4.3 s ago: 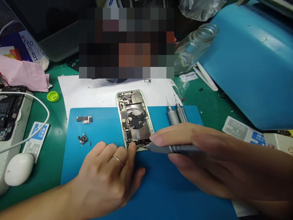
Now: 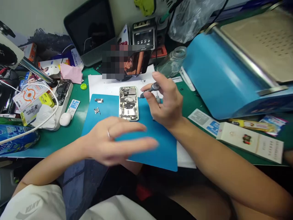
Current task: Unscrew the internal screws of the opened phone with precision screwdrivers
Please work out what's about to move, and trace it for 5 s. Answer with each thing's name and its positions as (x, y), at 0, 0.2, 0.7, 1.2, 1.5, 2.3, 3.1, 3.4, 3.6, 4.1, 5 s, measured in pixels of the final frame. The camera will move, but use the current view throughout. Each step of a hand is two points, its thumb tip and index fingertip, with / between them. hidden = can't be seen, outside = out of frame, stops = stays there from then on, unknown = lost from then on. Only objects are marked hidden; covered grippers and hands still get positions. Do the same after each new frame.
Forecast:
gray precision screwdriver: (150, 90) (158, 80) (147, 87) (140, 94) (142, 93) (144, 90) (141, 99) (142, 99) (143, 101) stops
left hand: (126, 141)/(142, 132) (128, 119)/(134, 107) (120, 123)/(121, 121) (119, 126)/(113, 124) (118, 124)/(111, 122) (119, 125)/(111, 121) (121, 110)/(109, 114) (116, 117)/(107, 114) (117, 118)/(108, 115) (118, 120)/(109, 116) (119, 120)/(111, 116)
right hand: (146, 94)/(152, 74) (152, 85)/(156, 65) (143, 90)/(140, 83) (135, 97)/(130, 91) (137, 96)/(131, 90) (141, 93)/(138, 89) (137, 97)/(130, 97) (138, 97)/(132, 97) (138, 98)/(132, 98) (140, 98)/(134, 97) (140, 98)/(135, 97)

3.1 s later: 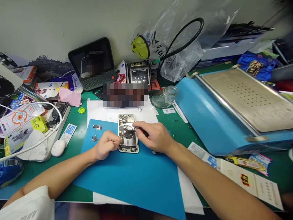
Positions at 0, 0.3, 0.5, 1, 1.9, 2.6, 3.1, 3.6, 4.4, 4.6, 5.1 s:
gray precision screwdriver: (143, 131) (144, 132) (145, 133) (148, 135) (149, 137) (150, 137) (149, 137) (150, 138) (144, 130) (146, 129) (148, 129)
left hand: (124, 145)/(110, 146) (118, 152)/(108, 148) (119, 153)/(109, 150) (120, 155)/(111, 151) (121, 155)/(113, 152) (123, 161)/(116, 153) (123, 163)/(117, 155) (124, 164)/(119, 157) (150, 193)/(139, 186) (150, 201)/(157, 188) (144, 215)/(164, 182)
right hand: (138, 128)/(132, 127) (140, 129)/(134, 128) (140, 130)/(134, 129) (142, 131)/(137, 130) (143, 133)/(138, 132) (145, 133)/(139, 134) (146, 133)/(139, 134) (146, 134)/(140, 134) (142, 128)/(136, 128) (142, 127)/(137, 124) (146, 127)/(139, 124)

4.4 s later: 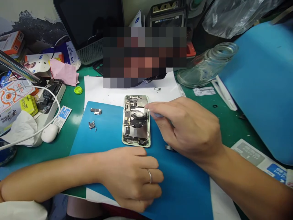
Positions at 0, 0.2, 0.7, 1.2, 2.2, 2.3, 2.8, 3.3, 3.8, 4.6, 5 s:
gray precision screwdriver: (158, 115) (163, 113) (168, 114) (162, 112) (160, 104) (158, 105) (160, 104) (168, 104) (166, 107) (137, 136) (146, 126)
left hand: (157, 202)/(143, 189) (158, 214)/(168, 195) outside/(180, 189) (144, 197)/(179, 188) (152, 193)/(179, 185) (152, 194)/(179, 186) (153, 194)/(180, 185) (149, 196)/(178, 186) (149, 208)/(179, 188) (156, 188)/(172, 180) (158, 190)/(174, 179)
right hand: (156, 112)/(146, 111) (156, 111)/(149, 105) (163, 111)/(153, 105) (156, 111)/(151, 98) (151, 110)/(154, 85) (151, 111)/(154, 86) (154, 109)/(156, 83) (158, 110)/(175, 80) (155, 113)/(167, 89) (135, 138)/(138, 131) (144, 130)/(152, 109)

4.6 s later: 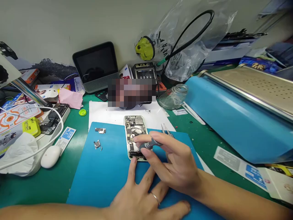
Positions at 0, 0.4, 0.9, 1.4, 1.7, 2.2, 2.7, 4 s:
gray precision screwdriver: (148, 145) (152, 137) (159, 140) (154, 135) (158, 130) (155, 132) (152, 134) (159, 143)
left hand: (175, 215)/(187, 202) (178, 217)/(189, 200) (178, 214)/(190, 200) (179, 218)/(189, 201) (179, 219)/(189, 202) outside/(190, 202) (179, 219)/(189, 202) outside/(189, 204)
right hand: (144, 151)/(152, 136) (151, 143)/(155, 122) (152, 147)/(169, 127) (151, 142)/(156, 120) (156, 133)/(158, 113) (152, 131)/(149, 114) (149, 131)/(145, 115) (150, 150)/(165, 128)

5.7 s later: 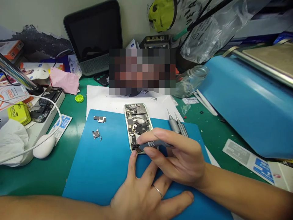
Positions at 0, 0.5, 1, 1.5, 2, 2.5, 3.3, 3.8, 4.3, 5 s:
gray precision screwdriver: (152, 144) (151, 146) (148, 147) (151, 145) (151, 147) (151, 142) (152, 145) (154, 137) (155, 136) (152, 146)
left hand: (178, 209)/(186, 189) (176, 204)/(187, 190) (177, 211)/(186, 191) outside/(189, 192) outside/(187, 191) (180, 208)/(189, 189) outside/(187, 191) outside/(191, 192) outside/(190, 193) (175, 214)/(187, 192)
right hand: (146, 149)/(155, 132) (147, 149)/(148, 137) (142, 152)/(147, 140) (144, 148)/(153, 135) (144, 150)/(148, 136) (142, 147)/(154, 126) (147, 149)/(154, 133) (149, 144)/(156, 121) (151, 142)/(158, 118) (146, 151)/(153, 134)

